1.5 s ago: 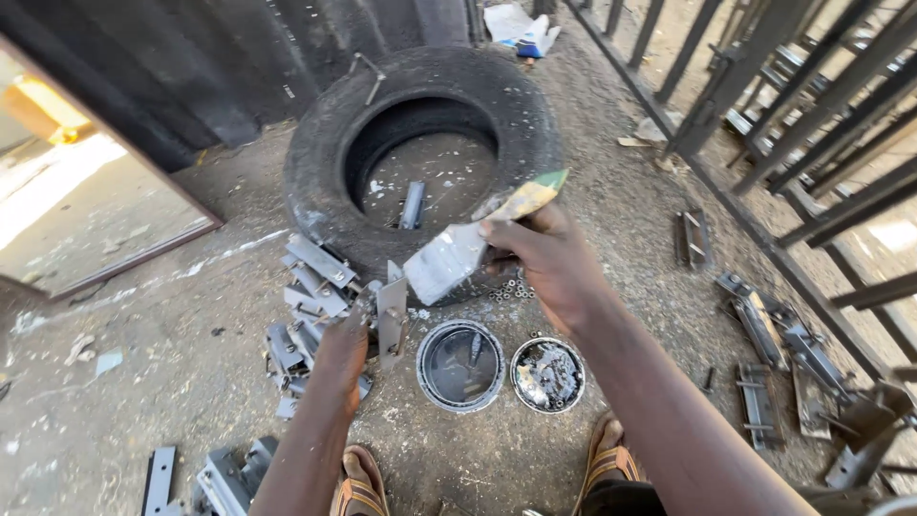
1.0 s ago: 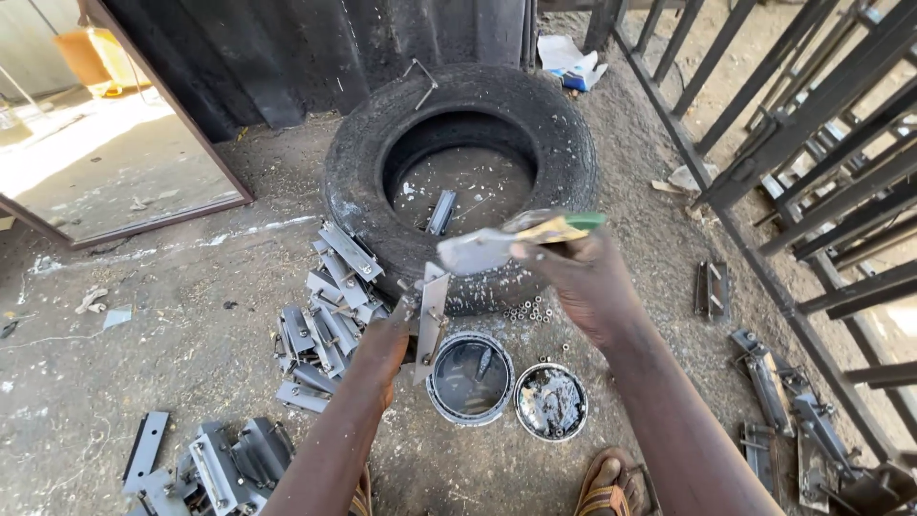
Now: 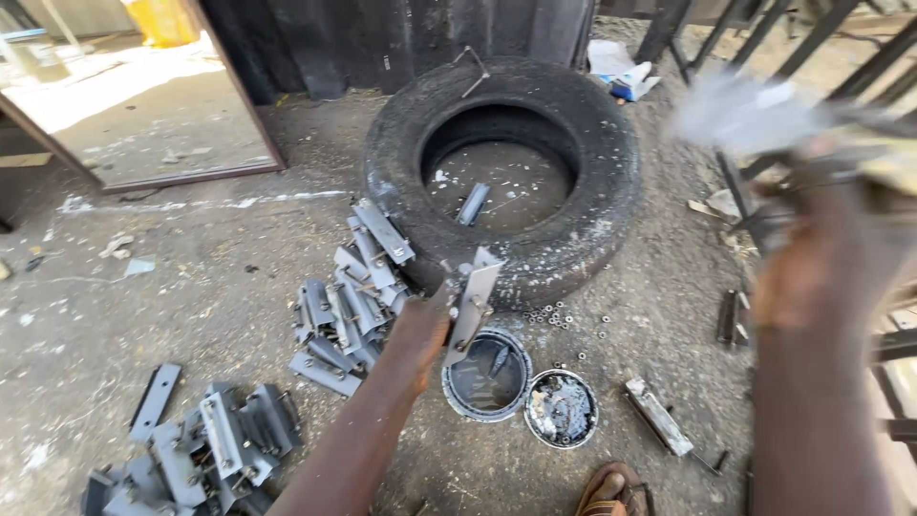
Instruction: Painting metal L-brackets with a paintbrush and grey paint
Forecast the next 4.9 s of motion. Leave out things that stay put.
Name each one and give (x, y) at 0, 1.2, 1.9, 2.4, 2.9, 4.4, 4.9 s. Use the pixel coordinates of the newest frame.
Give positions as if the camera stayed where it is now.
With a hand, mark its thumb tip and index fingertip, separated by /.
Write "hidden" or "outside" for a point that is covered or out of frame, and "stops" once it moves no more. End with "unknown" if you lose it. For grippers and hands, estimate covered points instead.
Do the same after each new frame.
paintbrush with green-tipped wooden handle: (828, 140) (535, 234) (545, 257) (524, 264) (538, 274) (565, 248) (587, 222)
grey metal L-bracket with bolts: (471, 305) (428, 270) (414, 269) (413, 266) (412, 268) (450, 278) (460, 288)
left hand: (456, 274)/(472, 308) (380, 251)/(431, 289) (363, 249)/(420, 281) (367, 250)/(420, 275) (368, 250)/(420, 285) (433, 260)/(448, 289) (445, 272)/(451, 304)
right hand: (804, 148)/(800, 145) (539, 249)/(541, 220) (539, 278)/(541, 252) (527, 280)/(532, 255) (538, 289)/(536, 270) (563, 253)/(565, 242) (587, 224)/(586, 210)

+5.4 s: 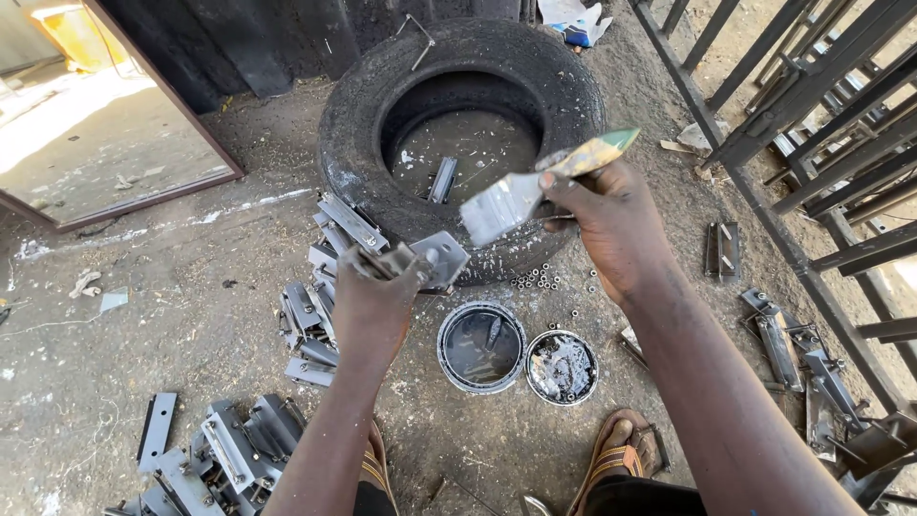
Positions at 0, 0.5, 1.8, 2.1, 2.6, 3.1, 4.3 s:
paintbrush with green-tipped wooden handle: (547, 182) (556, 197) (423, 464) (440, 404) (486, 382) (503, 281) (515, 266)
grey metal L-bracket with bolts: (427, 262) (426, 269) (387, 267) (389, 261) (382, 261) (382, 262) (402, 268)
left hand: (431, 264)/(391, 266) (448, 298)/(378, 248) (417, 302)/(343, 241) (425, 297)/(349, 236) (424, 287)/(349, 244) (426, 286)/(349, 244) (438, 288)/(366, 254)
right hand: (548, 180)/(543, 170) (543, 218)/(541, 240) (435, 469)/(432, 457) (432, 425)/(434, 411) (460, 367)/(480, 390) (498, 293)/(495, 275) (499, 265)/(501, 256)

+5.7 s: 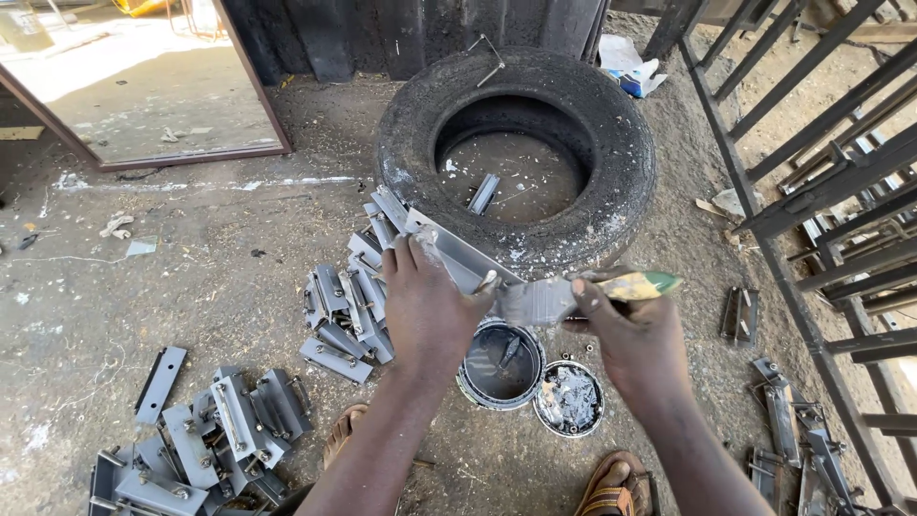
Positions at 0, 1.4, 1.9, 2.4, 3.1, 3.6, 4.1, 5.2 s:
paintbrush with green-tipped wooden handle: (587, 294) (589, 272) (591, 264) (576, 292) (587, 292) (585, 309) (602, 281) (451, 460)
grey metal L-bracket with bolts: (458, 261) (480, 263) (501, 270) (488, 264) (472, 252) (465, 258) (478, 269) (452, 279)
left hand: (490, 285)/(424, 242) (505, 289)/(439, 244) (520, 301)/(461, 243) (511, 299)/(454, 241) (496, 291)/(443, 234) (486, 283)/(431, 234) (502, 291)/(444, 246) (485, 298)/(401, 244)
right hand: (578, 287)/(580, 281) (575, 279)/(588, 255) (580, 269)/(588, 250) (550, 293)/(553, 276) (575, 296)/(577, 289) (571, 313)/(575, 298) (585, 293)/(595, 277) (460, 469)/(462, 458)

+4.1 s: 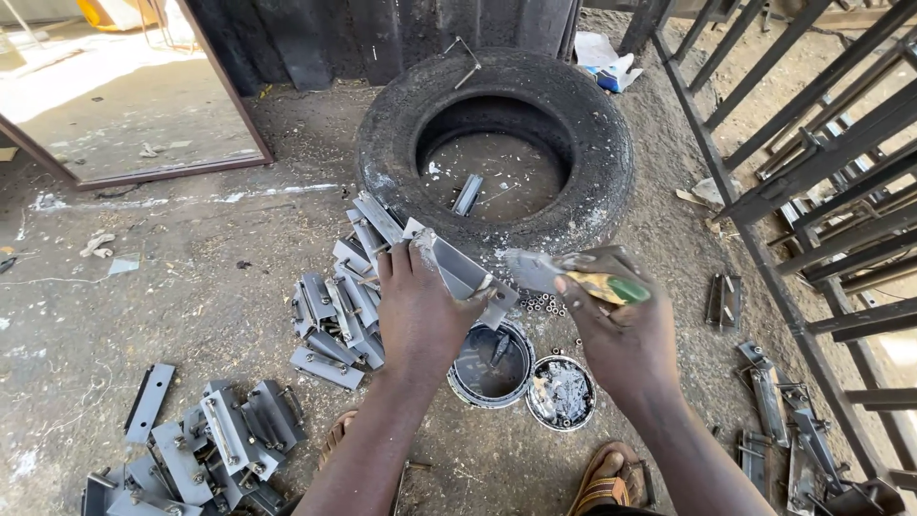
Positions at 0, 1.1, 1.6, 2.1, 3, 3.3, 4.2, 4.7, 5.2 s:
paintbrush with green-tipped wooden handle: (576, 278) (447, 464) (457, 454) (469, 442) (627, 326) (618, 322) (617, 324) (616, 324) (609, 324)
grey metal L-bracket with bolts: (458, 272) (433, 284) (410, 287) (459, 272) (517, 307) (513, 304) (518, 310) stops
thin metal plate with two rusty bolts: (405, 484) hidden hidden hidden (591, 288) (579, 285) (568, 290) stops
left hand: (484, 293)/(423, 252) (466, 301)/(380, 252) (442, 313)/(370, 254) (486, 305)/(413, 246) (521, 352)/(477, 276) (514, 354)/(473, 279) (524, 352)/(495, 277) stops
right hand: (560, 291)/(570, 274) (456, 472)/(458, 462) (434, 497)/(431, 493) (479, 454)/(476, 450) (592, 299)/(585, 293) (580, 300)/(574, 294) (572, 298)/(563, 290) stops

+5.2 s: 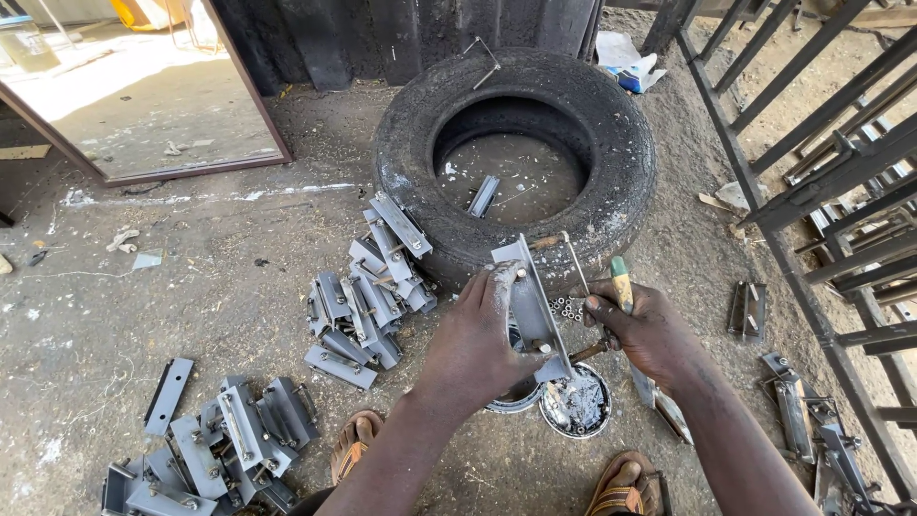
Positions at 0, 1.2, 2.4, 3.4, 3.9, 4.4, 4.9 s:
paintbrush with green-tipped wooden handle: (630, 325) (633, 329) (611, 336) (601, 345) (597, 344) (596, 343) (591, 336)
grey metal L-bracket with bolts: (533, 310) (535, 313) (527, 311) (537, 317) (533, 319) (525, 322) (472, 296)
thin metal plate with two rusty bolts: (582, 288) (582, 287) (566, 294) (553, 320) (548, 324) (540, 329) hidden
left hand: (535, 350)/(512, 273) (536, 350)/(512, 279) (540, 350)/(510, 271) (550, 359)/(529, 274) (556, 348)/(509, 277) (538, 353)/(493, 283) (457, 298)/(445, 313)
right hand: (588, 300)/(580, 294) (588, 301)/(580, 299) (577, 309)/(568, 308) (533, 334)/(541, 320) (534, 330)/(539, 320) (542, 320)/(542, 314) (533, 324)/(548, 304)

